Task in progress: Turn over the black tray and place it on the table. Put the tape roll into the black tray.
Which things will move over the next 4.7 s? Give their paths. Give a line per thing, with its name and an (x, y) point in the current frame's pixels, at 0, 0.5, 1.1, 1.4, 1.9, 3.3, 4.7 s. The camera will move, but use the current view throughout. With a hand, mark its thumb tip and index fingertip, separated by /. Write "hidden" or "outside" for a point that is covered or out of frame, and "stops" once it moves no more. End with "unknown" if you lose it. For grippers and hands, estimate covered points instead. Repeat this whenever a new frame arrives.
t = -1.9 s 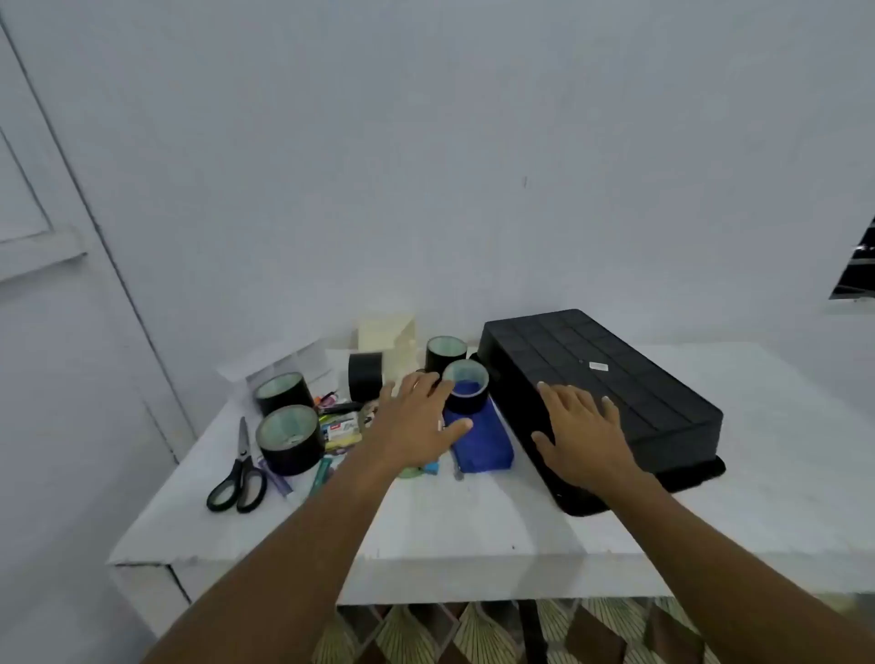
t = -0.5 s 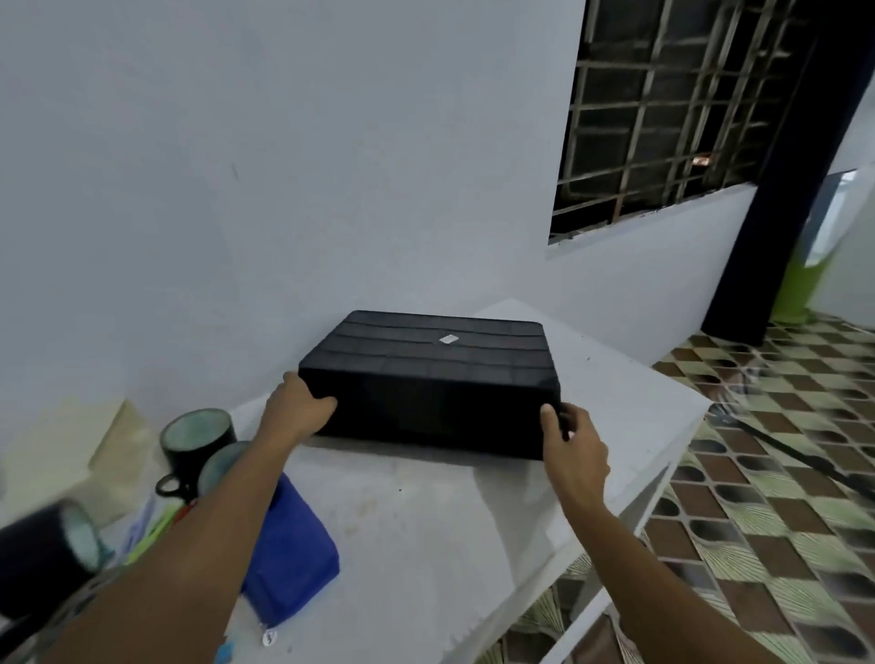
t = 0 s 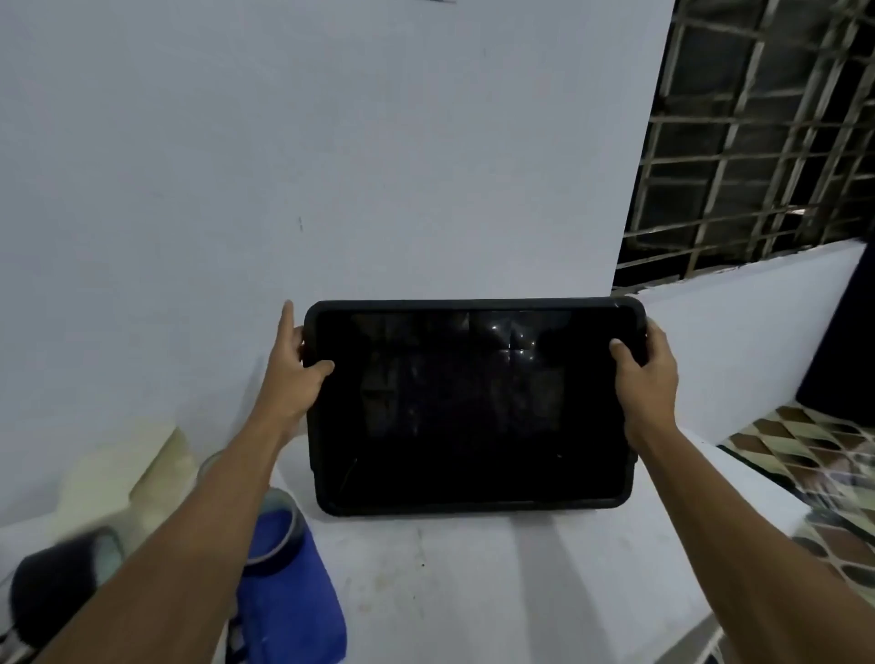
black plastic tray: (473, 407) (459, 403) (426, 435) (433, 431) (423, 425) stops
black tape roll: (269, 531) (269, 531) (269, 531) (269, 531) (269, 531) (391, 439) (398, 461)
black tape roll: (232, 478) (232, 478) (232, 478) (232, 478) (232, 478) (315, 420) (343, 480)
left hand: (330, 361)/(290, 302) (326, 392)/(310, 345) (317, 434)/(303, 422) (369, 449)/(358, 462) (340, 485)/(336, 479) (317, 441)/(319, 428) (348, 494)/(337, 451)
right hand: (618, 340)/(634, 313) (578, 353)/(594, 325) (505, 372)/(498, 354) (460, 441)/(471, 456) (434, 447)/(443, 456) (408, 451)/(408, 446) (398, 446)/(393, 425)

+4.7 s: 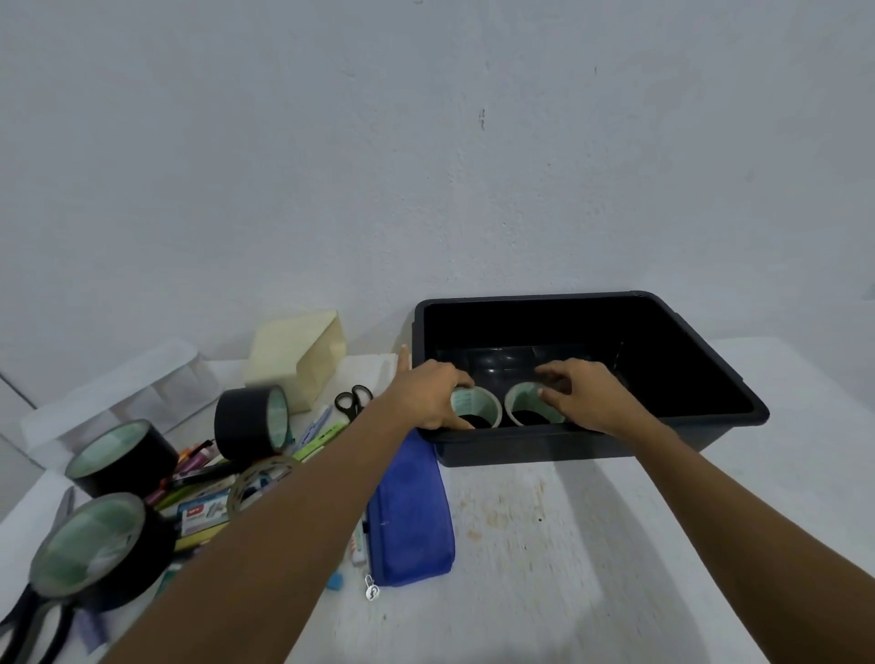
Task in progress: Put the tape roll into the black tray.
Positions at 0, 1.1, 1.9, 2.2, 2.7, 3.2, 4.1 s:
black tape roll: (253, 422) (271, 381) (521, 345) (514, 343) stops
black tape roll: (122, 461) (188, 409) (462, 342) (467, 343) (458, 345) stops
black tape roll: (103, 550) (103, 550) (103, 550) (103, 550) (103, 550) (104, 573) (429, 335)
thin yellowish clear tape roll: (262, 486) (262, 486) (262, 486) (264, 488) (265, 491) (267, 493) (548, 335)
left hand: (478, 425)/(473, 379) (163, 422)/(159, 405) (458, 355)/(464, 351) (455, 357)/(453, 356) (413, 363)/(412, 349) (182, 536)/(186, 450) (441, 372)/(427, 285)
right hand: (539, 393)/(537, 369) (274, 395)/(277, 388) (533, 360)/(524, 346) (533, 357)/(522, 346) (471, 348)/(464, 333) (248, 529)/(252, 458) (541, 364)/(542, 352)

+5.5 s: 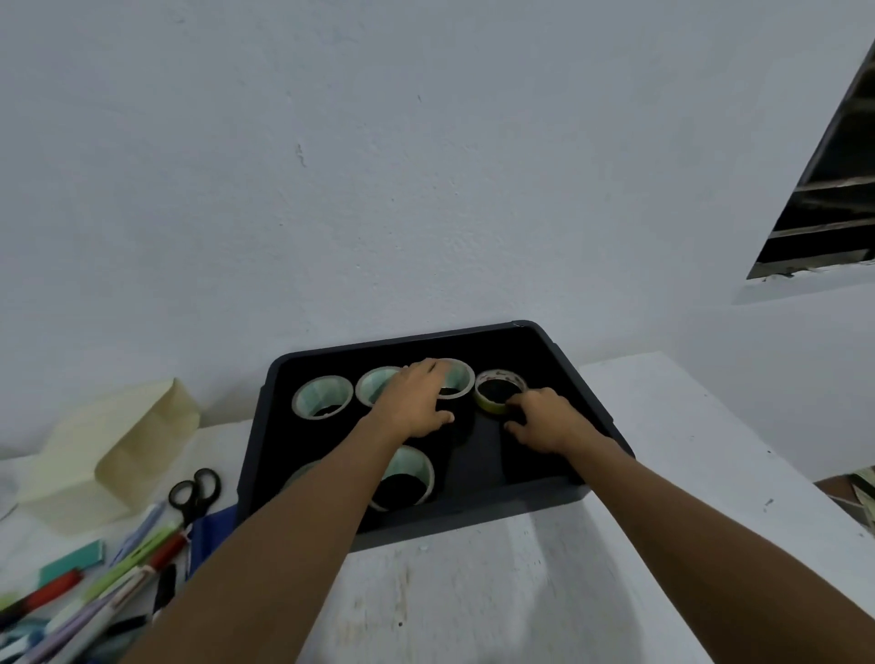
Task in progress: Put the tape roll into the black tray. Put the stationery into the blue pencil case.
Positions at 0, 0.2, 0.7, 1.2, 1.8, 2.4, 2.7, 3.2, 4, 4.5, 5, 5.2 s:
blue mesh pencil case: (212, 534) (212, 534) (212, 534) (237, 596) (167, 558) (98, 596) (93, 619) (91, 608) (12, 588) (30, 587) (52, 598) (52, 595)
white marker with black cap: (162, 661) (162, 661) (162, 661) (162, 661) (162, 661) (162, 661) (162, 661) (162, 661) outside outside stops
left hand: (454, 412)/(449, 360) (396, 406)/(392, 369) (78, 544)/(85, 521) (17, 632)/(33, 610) (27, 625)/(62, 600) (8, 589)/(36, 580) outside/(9, 607) outside outside outside outside outside
right hand: (507, 425)/(510, 411) (487, 408)/(484, 397) (237, 492)/(235, 488) (216, 638)/(245, 570) (131, 572)/(126, 533) outside/(15, 613) (22, 601)/(38, 609) (90, 577)/(72, 603) outside outside outside outside

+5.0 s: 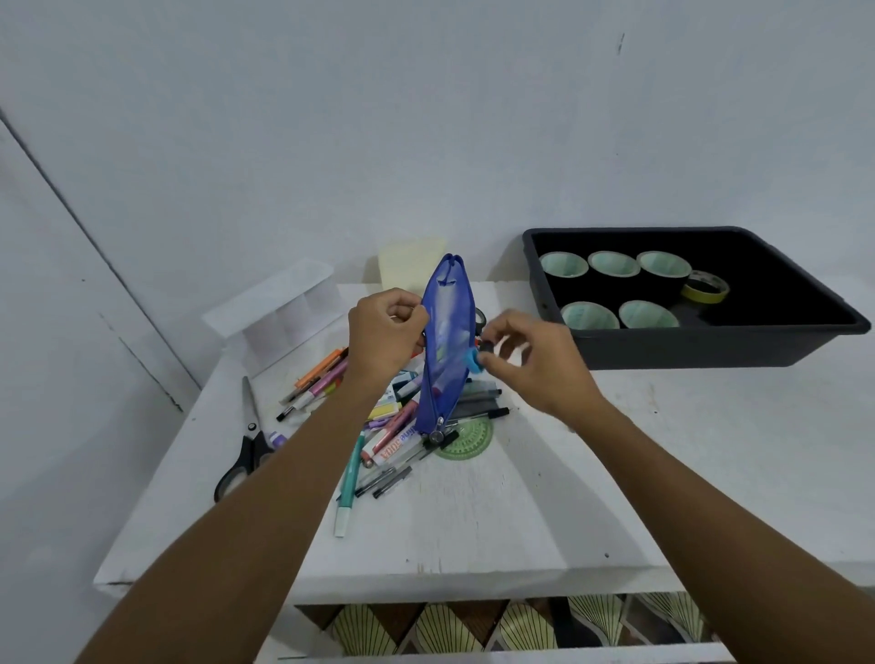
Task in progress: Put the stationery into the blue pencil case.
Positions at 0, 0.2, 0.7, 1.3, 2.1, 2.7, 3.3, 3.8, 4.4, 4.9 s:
blue mesh pencil case: (446, 342) (446, 341) (448, 336) (409, 325) (435, 319) (413, 326) (415, 323) (417, 319) (397, 321) (398, 317)
small blue and black sharpener: (477, 357) (464, 337) hidden hidden hidden hidden hidden hidden hidden hidden
clear plastic ruler: (479, 387) (479, 387) (479, 387) (466, 384) (473, 271) (410, 320) (411, 316) (413, 308) (392, 307) (392, 304)
gray metal ruler: (476, 405) (476, 405) (476, 405) (476, 405) (476, 405) (464, 406) (489, 373) (445, 263) (387, 331) hidden
yellow and black striped pencil: hidden hidden hidden hidden (445, 377) (445, 377) (445, 377) (445, 377) (436, 390) (472, 306)
left hand: (417, 311)/(425, 311) (417, 309)/(426, 309) (417, 304)/(426, 305) (378, 292)/(385, 293) (404, 285)/(413, 287) (383, 288)/(391, 290) (381, 285)/(390, 288) (381, 280)/(387, 283) (357, 286)/(365, 287) (362, 282)/(369, 283)
right hand: (479, 360)/(487, 351) (466, 336)/(478, 327) (451, 341)/(459, 323) (478, 398)/(479, 379) (495, 204)/(508, 198) (482, 403)/(472, 400) (525, 358)/(511, 362) (453, 303)/(464, 298) (479, 388)/(476, 392) (524, 331)/(520, 329)

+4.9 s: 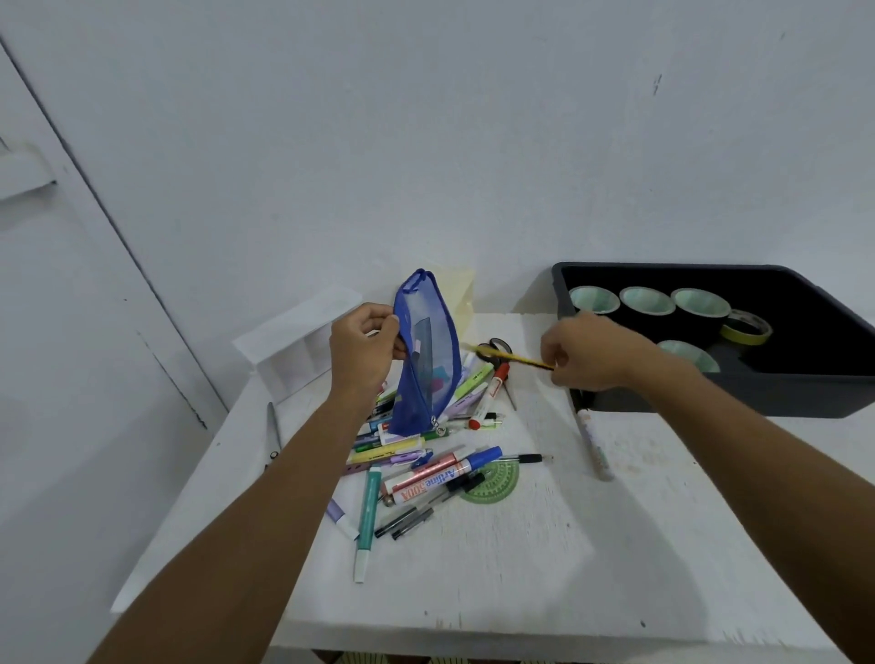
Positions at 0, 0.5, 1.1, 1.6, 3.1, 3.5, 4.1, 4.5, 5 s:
blue mesh pencil case: (425, 352) (440, 352) (425, 349) (429, 350) (406, 341) (396, 347) (382, 349) (353, 361) (341, 365)
yellow and black striped pencil: (510, 357) (451, 343) (421, 345) (426, 339) (394, 326) (381, 333) (341, 345) (274, 363) (222, 373)
green pen: (417, 437) (417, 437) (417, 437) (417, 437) (419, 440) (497, 374) (366, 344) (332, 354) (316, 373)
purple pen: (392, 460) (392, 460) (392, 460) (392, 460) (392, 460) (392, 460) (392, 460) (325, 471) (376, 407)
white marker with red cap: (488, 394) (488, 394) (513, 369) (547, 408) stops
left hand: (391, 316)/(398, 317) (406, 318)/(415, 318) (386, 317)/(394, 316) (394, 316)/(403, 314) (369, 307)/(380, 305) (361, 314)/(372, 311) (340, 320)/(350, 317) (315, 330)/(323, 328) (305, 333)/(314, 331)
right hand: (555, 372)/(551, 369) (453, 359)/(449, 340) (471, 428)/(464, 407) (540, 371)/(539, 377) (447, 443)/(443, 433) (497, 338)/(498, 331) (425, 305)/(418, 304) (390, 458)/(384, 459) (449, 411)/(451, 410)

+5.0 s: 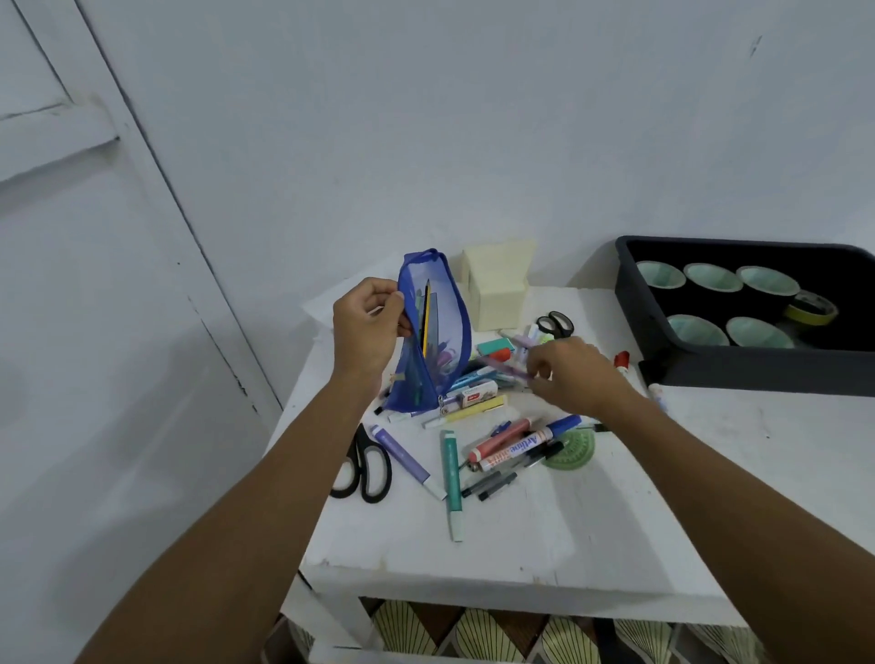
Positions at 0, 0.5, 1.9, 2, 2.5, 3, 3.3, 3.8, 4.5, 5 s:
blue mesh pencil case: (431, 330) (460, 332) (462, 334) (468, 333) (499, 338) (500, 365) (487, 371) (498, 372) (442, 351) (381, 325)
yellow and black striped pencil: (427, 319) (458, 316) (457, 322) (463, 321) (495, 323) (495, 350) (482, 356) (493, 354) (426, 318) (379, 293)
green pen: (418, 335) (450, 323) (451, 317) (457, 316) (490, 324) (493, 361) hidden hidden hidden (372, 315)
purple pen: (503, 368) (463, 337) (464, 341) (469, 340) (499, 343) (498, 370) hidden hidden hidden hidden
blue-topped drawing compass: (489, 434) (489, 434) (542, 366) (563, 340) (511, 349) (509, 383) (495, 389) (506, 390) (439, 360) (393, 340)
green protractor: (570, 450) (570, 450) (570, 450) (570, 450) (570, 450) (545, 445) (550, 442) (545, 342) hidden hidden
left hand: (395, 297)/(405, 295) (424, 301)/(432, 300) (426, 298)/(436, 297) (431, 300)/(441, 298) (457, 303)/(470, 302) (456, 333)/(468, 331) (446, 335)/(458, 333) (456, 336)/(470, 335) (418, 315)/(430, 312) (345, 287)/(354, 282)
right hand: (528, 380)/(529, 380) (487, 336)/(481, 341) (538, 371)/(536, 368) (565, 337)/(563, 337) (557, 320)/(552, 323) (561, 457)/(559, 433) (563, 458)/(556, 423) (539, 357)/(547, 347) (452, 347)/(441, 356) (490, 331)/(479, 327)

